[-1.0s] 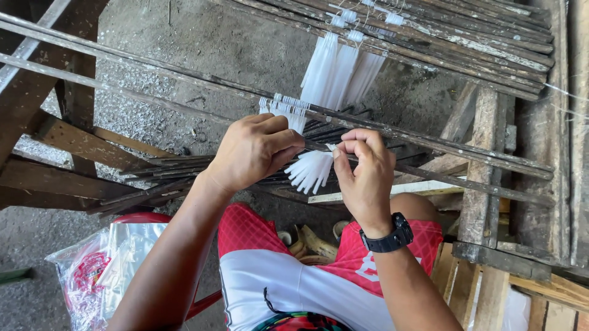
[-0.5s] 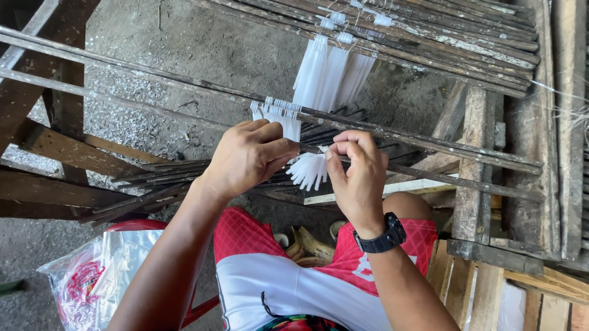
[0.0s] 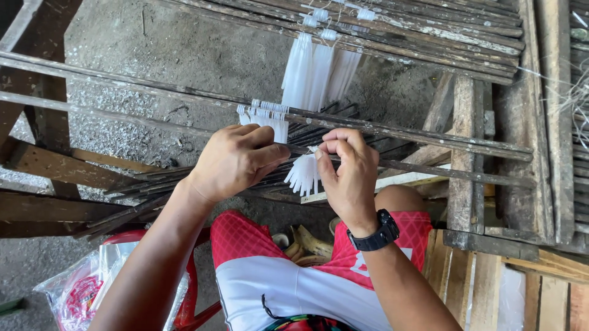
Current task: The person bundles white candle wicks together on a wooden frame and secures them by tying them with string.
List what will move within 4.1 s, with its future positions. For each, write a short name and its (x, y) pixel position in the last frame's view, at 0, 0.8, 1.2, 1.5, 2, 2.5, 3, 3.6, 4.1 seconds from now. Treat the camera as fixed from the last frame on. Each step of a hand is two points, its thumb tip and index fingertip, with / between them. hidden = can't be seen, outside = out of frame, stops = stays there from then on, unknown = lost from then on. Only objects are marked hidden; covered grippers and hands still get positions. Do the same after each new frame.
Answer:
left hand: (286, 156)/(283, 154) (280, 151)/(282, 151) stops

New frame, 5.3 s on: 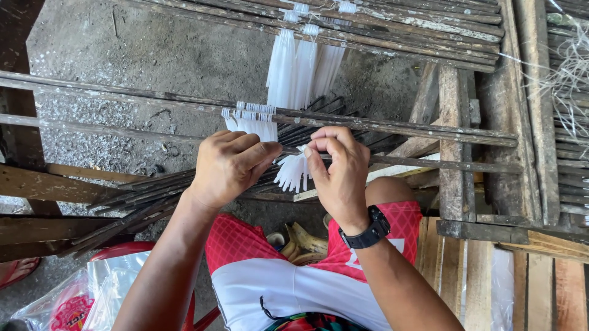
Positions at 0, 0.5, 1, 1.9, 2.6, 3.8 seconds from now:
left hand: (276, 150)/(280, 150) (286, 151)/(286, 152) (279, 143)/(280, 147) (273, 138)/(275, 138) (272, 150)/(270, 151) (283, 146)/(278, 149)

